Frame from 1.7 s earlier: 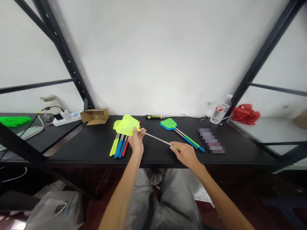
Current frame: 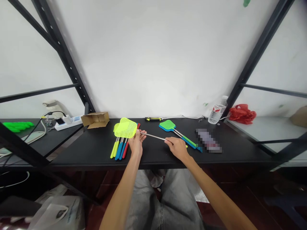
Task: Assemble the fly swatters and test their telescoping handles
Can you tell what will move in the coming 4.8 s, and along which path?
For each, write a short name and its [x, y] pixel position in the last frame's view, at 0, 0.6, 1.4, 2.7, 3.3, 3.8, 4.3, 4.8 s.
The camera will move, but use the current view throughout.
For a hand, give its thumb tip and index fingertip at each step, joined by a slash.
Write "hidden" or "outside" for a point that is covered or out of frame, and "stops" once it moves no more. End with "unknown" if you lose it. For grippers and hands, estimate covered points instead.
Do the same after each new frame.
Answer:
yellow-green telescoping fly swatter: [148, 135] [157, 132] [178, 127] [174, 129] [181, 130] stops
yellow-green telescoping fly swatter: [117, 139] [117, 139] [117, 139] [117, 139] [118, 136] [131, 122] [162, 130] [160, 138]
left hand: [138, 130]/[141, 131] [157, 131]/[159, 133] [135, 140]/[132, 138] [119, 143]/[116, 142] [119, 142]/[116, 144] [127, 133]/[124, 131] [157, 137]/[155, 140] [161, 144]/[160, 151]
right hand: [166, 140]/[164, 140] [163, 136]/[161, 138] [182, 130]/[181, 131] [179, 128]/[180, 130] [178, 128]/[179, 130] [173, 125]/[171, 129] [160, 122]/[156, 127] [164, 116]/[160, 120]

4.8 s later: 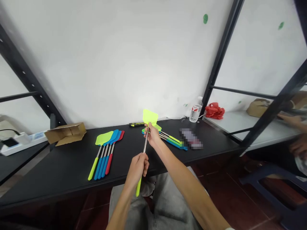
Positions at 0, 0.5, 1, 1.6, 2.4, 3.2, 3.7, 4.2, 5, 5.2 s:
yellow-green telescoping fly swatter: [145, 146] [145, 154] [144, 140] [145, 151] [140, 153] [140, 149] [144, 141] [152, 134] [142, 138] [139, 136]
left hand: [147, 152]/[147, 159] [147, 157]/[150, 167] [140, 157]/[138, 167] [145, 164]/[143, 176] [123, 177]/[119, 186] [129, 166]/[125, 175] [138, 149]/[135, 151] [140, 145]/[138, 147] [141, 143]/[139, 144] [139, 141]/[140, 140]
right hand: [148, 121]/[145, 126] [146, 121]/[143, 124] [155, 118]/[152, 119] [154, 120]/[152, 123] [170, 119]/[166, 119] [154, 126]/[151, 132] [159, 124]/[156, 129] [165, 124]/[163, 125] [146, 134]/[143, 136] [141, 138]/[138, 138]

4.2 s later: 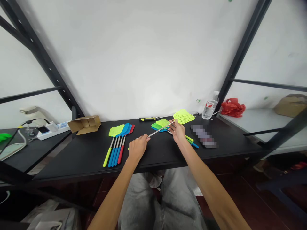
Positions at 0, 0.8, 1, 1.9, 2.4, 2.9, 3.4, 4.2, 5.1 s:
yellow-green telescoping fly swatter: [162, 128] [150, 133] [147, 130] [162, 123] [174, 129] [169, 129] stops
yellow-green telescoping fly swatter: [112, 142] [112, 142] [112, 142] [112, 142] [112, 142] [112, 142] [112, 142] [148, 133] [164, 133]
left hand: [149, 139]/[147, 140] [150, 137]/[148, 138] [148, 135]/[149, 134] [154, 141]/[156, 137] [154, 141]/[155, 138] [154, 141]/[156, 138] [121, 141]/[113, 142] [141, 138]/[143, 134] [152, 139]/[152, 141]
right hand: [175, 120]/[172, 121] [155, 128]/[152, 131] [150, 132]/[147, 132] [173, 129]/[171, 127] [177, 133]/[175, 134] [173, 136]/[175, 131] [172, 133]/[174, 129] [162, 130]/[159, 130] [178, 124]/[175, 125]

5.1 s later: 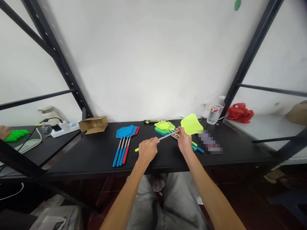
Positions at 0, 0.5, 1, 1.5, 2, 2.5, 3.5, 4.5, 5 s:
left hand: [157, 140]/[156, 143] [157, 139]/[156, 137] [151, 138]/[149, 139] [154, 140]/[153, 140] [153, 139]/[152, 138] [151, 138]/[150, 140] [143, 138]/[143, 138] [149, 141]/[148, 143] [152, 140]/[151, 141]
right hand: [183, 126]/[180, 127] [171, 128]/[168, 130] [191, 121]/[187, 124] [184, 125]/[181, 128] [185, 125]/[180, 127] [197, 122]/[193, 126] [195, 124]/[191, 127] [181, 127]/[177, 129] [166, 130]/[162, 133]

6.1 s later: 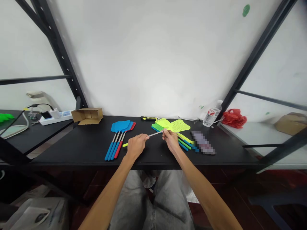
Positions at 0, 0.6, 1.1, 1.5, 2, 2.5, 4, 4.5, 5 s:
yellow-green telescoping fly swatter: [160, 132] [156, 133] [154, 133] [153, 134] [155, 132] [153, 127] [174, 130] stops
blue telescoping fly swatter: [115, 137] [115, 137] [115, 137] [115, 137] [115, 137] [115, 137] [119, 127] [150, 127] [157, 133]
left hand: [148, 137]/[148, 138] [148, 137]/[147, 138] [147, 137]/[146, 137] [147, 137]/[146, 139] [150, 134]/[151, 137] [154, 128]/[156, 129] [120, 130]/[117, 130] [145, 133]/[146, 132] [153, 138]/[152, 136]
right hand: [164, 130]/[164, 132] [162, 131]/[161, 130] [167, 130]/[167, 127] [165, 130]/[164, 128] [162, 131]/[159, 130] [157, 138]/[154, 135] [170, 133]/[167, 132] [167, 127]/[168, 125] [162, 130]/[159, 131]

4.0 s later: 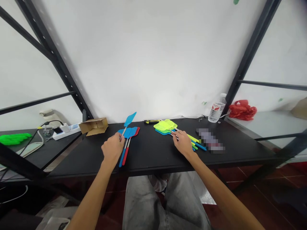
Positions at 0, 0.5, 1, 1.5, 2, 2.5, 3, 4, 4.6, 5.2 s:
blue telescoping fly swatter: [123, 134] [154, 130] [161, 136] [164, 134] [164, 134] [165, 132] [165, 132] [169, 129] stops
left hand: [125, 137]/[122, 137] [149, 137]/[150, 136] [158, 141]/[157, 139] [153, 138]/[152, 140] [155, 140]/[153, 139] [149, 137]/[149, 139] [152, 139]/[151, 137] [138, 135]/[140, 133] [138, 135]/[141, 134] [143, 136]/[144, 135]
right hand: [174, 134]/[171, 134] [170, 128]/[171, 126] [165, 132]/[162, 134] [173, 128]/[171, 129] [173, 128]/[171, 129] [183, 124]/[180, 125] [183, 124]/[180, 124] [208, 120]/[204, 122] [211, 120]/[206, 122] [204, 120]/[199, 122]

